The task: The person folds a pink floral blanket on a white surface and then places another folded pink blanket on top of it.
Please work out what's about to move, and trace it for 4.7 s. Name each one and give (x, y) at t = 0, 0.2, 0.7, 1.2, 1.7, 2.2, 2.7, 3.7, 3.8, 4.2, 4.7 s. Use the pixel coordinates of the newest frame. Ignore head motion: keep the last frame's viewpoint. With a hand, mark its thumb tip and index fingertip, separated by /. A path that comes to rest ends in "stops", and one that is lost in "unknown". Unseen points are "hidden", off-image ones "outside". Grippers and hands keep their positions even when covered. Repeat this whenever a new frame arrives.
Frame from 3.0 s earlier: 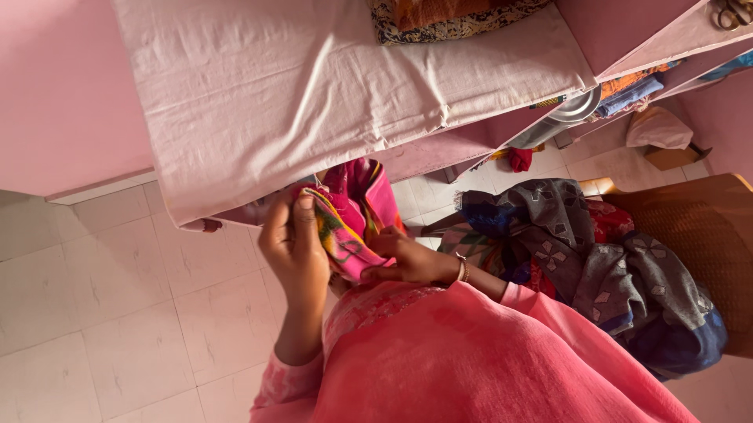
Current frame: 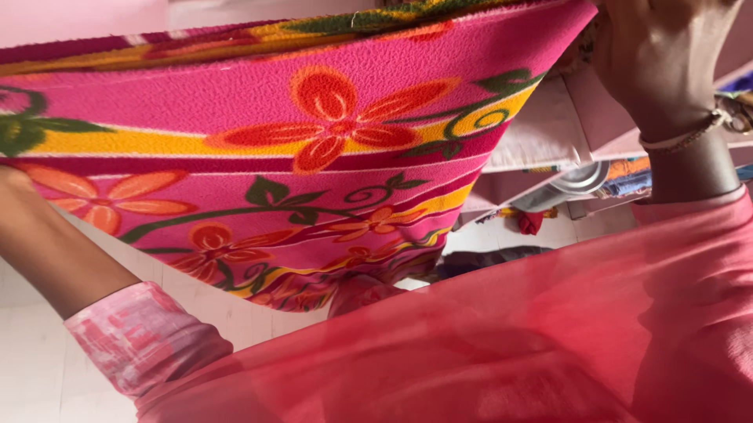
pink floral fleece blanket: (324, 176) (300, 144) (317, 105) (324, 113) (329, 115) (331, 114) (330, 112) (331, 120) (332, 123) (333, 123) (330, 112)
left hand: outside outside (92, 27)/(112, 45) (150, 62)/(155, 76) (177, 70)/(171, 84) (175, 64)/(166, 73) (173, 65)/(168, 65) (185, 67)/(171, 82) (184, 68)/(174, 84) (162, 72)/(168, 76) (156, 59)/(163, 64)
right hand: (628, 28)/(620, 22) outside outside outside outside outside outside outside outside outside outside

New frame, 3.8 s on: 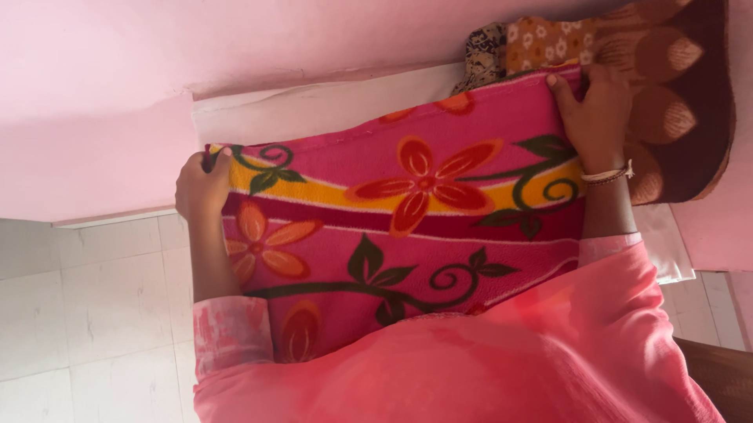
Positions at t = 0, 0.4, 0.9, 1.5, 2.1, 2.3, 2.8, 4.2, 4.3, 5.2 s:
pink floral fleece blanket: (400, 221) (401, 220) (404, 216) (405, 214) (407, 210) (408, 208) (411, 209) (410, 208) (408, 202) (413, 201)
left hand: (228, 151)/(212, 162) (200, 154)/(205, 154) (198, 146)/(204, 149) (164, 125)/(174, 127) (225, 140)/(222, 144) (221, 161)/(223, 165) (240, 134)/(227, 139) (172, 118)/(176, 117) (186, 114)/(192, 111) (164, 306)/(169, 298)
right hand: (552, 84)/(578, 77) (578, 78)/(582, 76) (585, 76)/(587, 65) (652, 67)/(656, 60) (578, 70)/(582, 61) (573, 66)/(579, 60) (572, 67)/(578, 60) (645, 69)/(654, 50) (623, 61)/(636, 44) (568, 160)/(586, 133)

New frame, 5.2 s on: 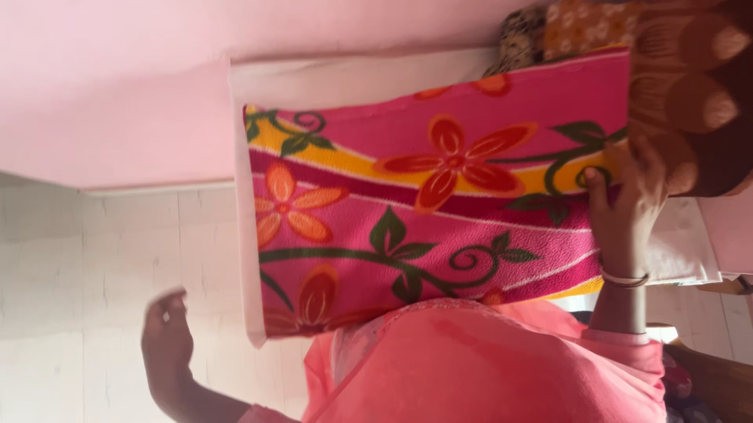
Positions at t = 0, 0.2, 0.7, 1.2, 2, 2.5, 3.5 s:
pink floral fleece blanket: (429, 206) (429, 206) (416, 214) (413, 234) (394, 245) (403, 243) (418, 290)
left hand: (179, 299)/(185, 291) (250, 356)/(248, 339) (316, 332)/(303, 313) (321, 316)/(312, 295) (332, 325)/(321, 299) (334, 321)/(324, 306) (320, 410)/(315, 391)
right hand: (590, 173)/(611, 147) (593, 163)/(597, 139) (591, 163)/(594, 140) (617, 296)/(629, 287) (507, 304)/(533, 275) (498, 312)/(505, 288) (571, 372)/(605, 336)

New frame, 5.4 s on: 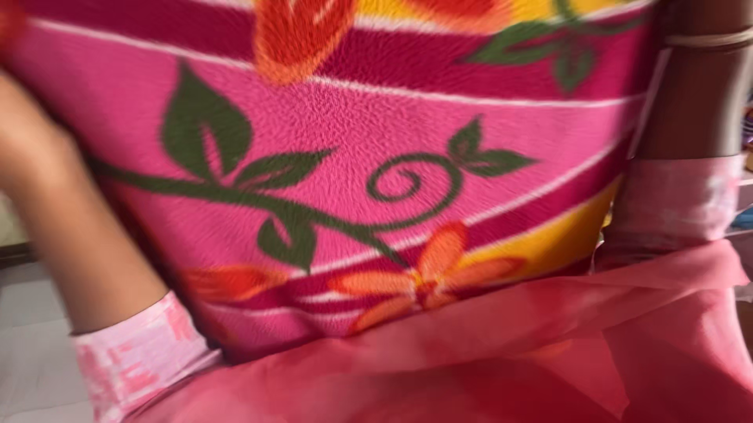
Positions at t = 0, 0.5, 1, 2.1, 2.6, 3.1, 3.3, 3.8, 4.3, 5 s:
pink floral fleece blanket: (353, 176) (340, 147) (375, 164) hidden (390, 186) (390, 186) (381, 194) (376, 189) (385, 193) (386, 190)
left hand: (14, 19)/outside (156, 47)/(147, 41) (222, 75)/(215, 74) (247, 147)/(226, 136) (287, 240)/(258, 219) (270, 302)/(242, 300) (268, 299)/(242, 298) (256, 303)/(256, 299) (229, 300)/(232, 285) (268, 314)/(268, 299)

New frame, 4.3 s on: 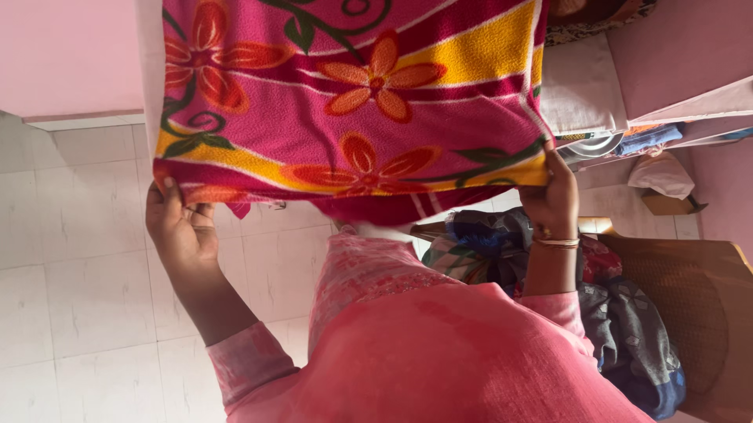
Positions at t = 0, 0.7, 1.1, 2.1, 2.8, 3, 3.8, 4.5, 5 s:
pink floral fleece blanket: (353, 88) (356, 89) (358, 93) (359, 93) (359, 95) (356, 92) (355, 90) (363, 85) (372, 70)
left hand: (164, 181)/(169, 167) (218, 211)/(220, 199) (313, 201)/(290, 179) (299, 239)/(304, 225) (314, 250)/(328, 243) (327, 256)/(338, 244) (326, 252)/(331, 239) (317, 239)/(320, 249) (297, 237)/(299, 228)
right hand: (554, 150)/(537, 144) (548, 149)/(536, 138) (546, 150)/(535, 142) (318, 235)/(310, 232) (337, 260)/(320, 235) (393, 208)/(378, 200) (402, 224)/(398, 203) (213, 176)/(204, 169) (259, 4)/(250, 6)

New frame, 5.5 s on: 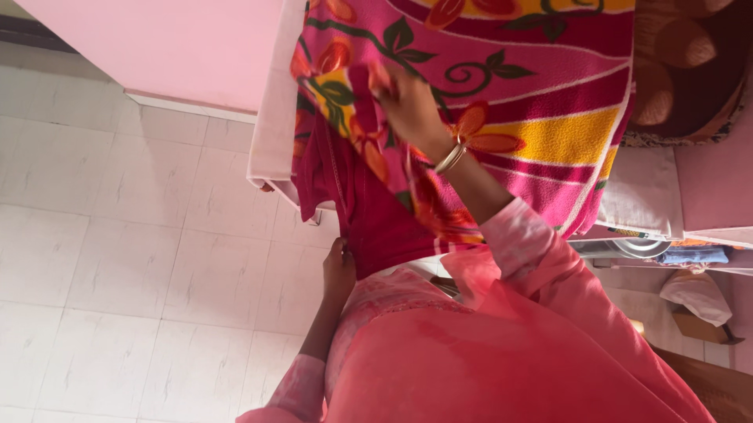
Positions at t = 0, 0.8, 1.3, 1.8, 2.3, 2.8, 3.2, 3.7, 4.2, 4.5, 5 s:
pink floral fleece blanket: (465, 123) (462, 131) (466, 136) (470, 128) (473, 130) (471, 113) (462, 104) (460, 89) (477, 97) (465, 78) (471, 95)
left hand: (346, 250)/(343, 236) (360, 280)/(362, 254) (365, 291)/(364, 251) (366, 265)/(367, 243) (372, 276)/(385, 262) (375, 286)/(387, 271) (377, 258)/(366, 265) (354, 257)/(355, 262) (358, 259)/(350, 261) (337, 205)/(332, 201) (357, 145)/(347, 135)
right hand: (381, 88)/(379, 86) (376, 185)/(365, 179) (378, 184)/(369, 182) (351, 170)/(341, 162) (416, 105)/(413, 106) (478, 43)/(471, 39) (372, 124)/(353, 116) (325, 90)/(319, 94) (339, 102)/(341, 101) (348, 101)/(337, 98) (367, 69)/(351, 62)

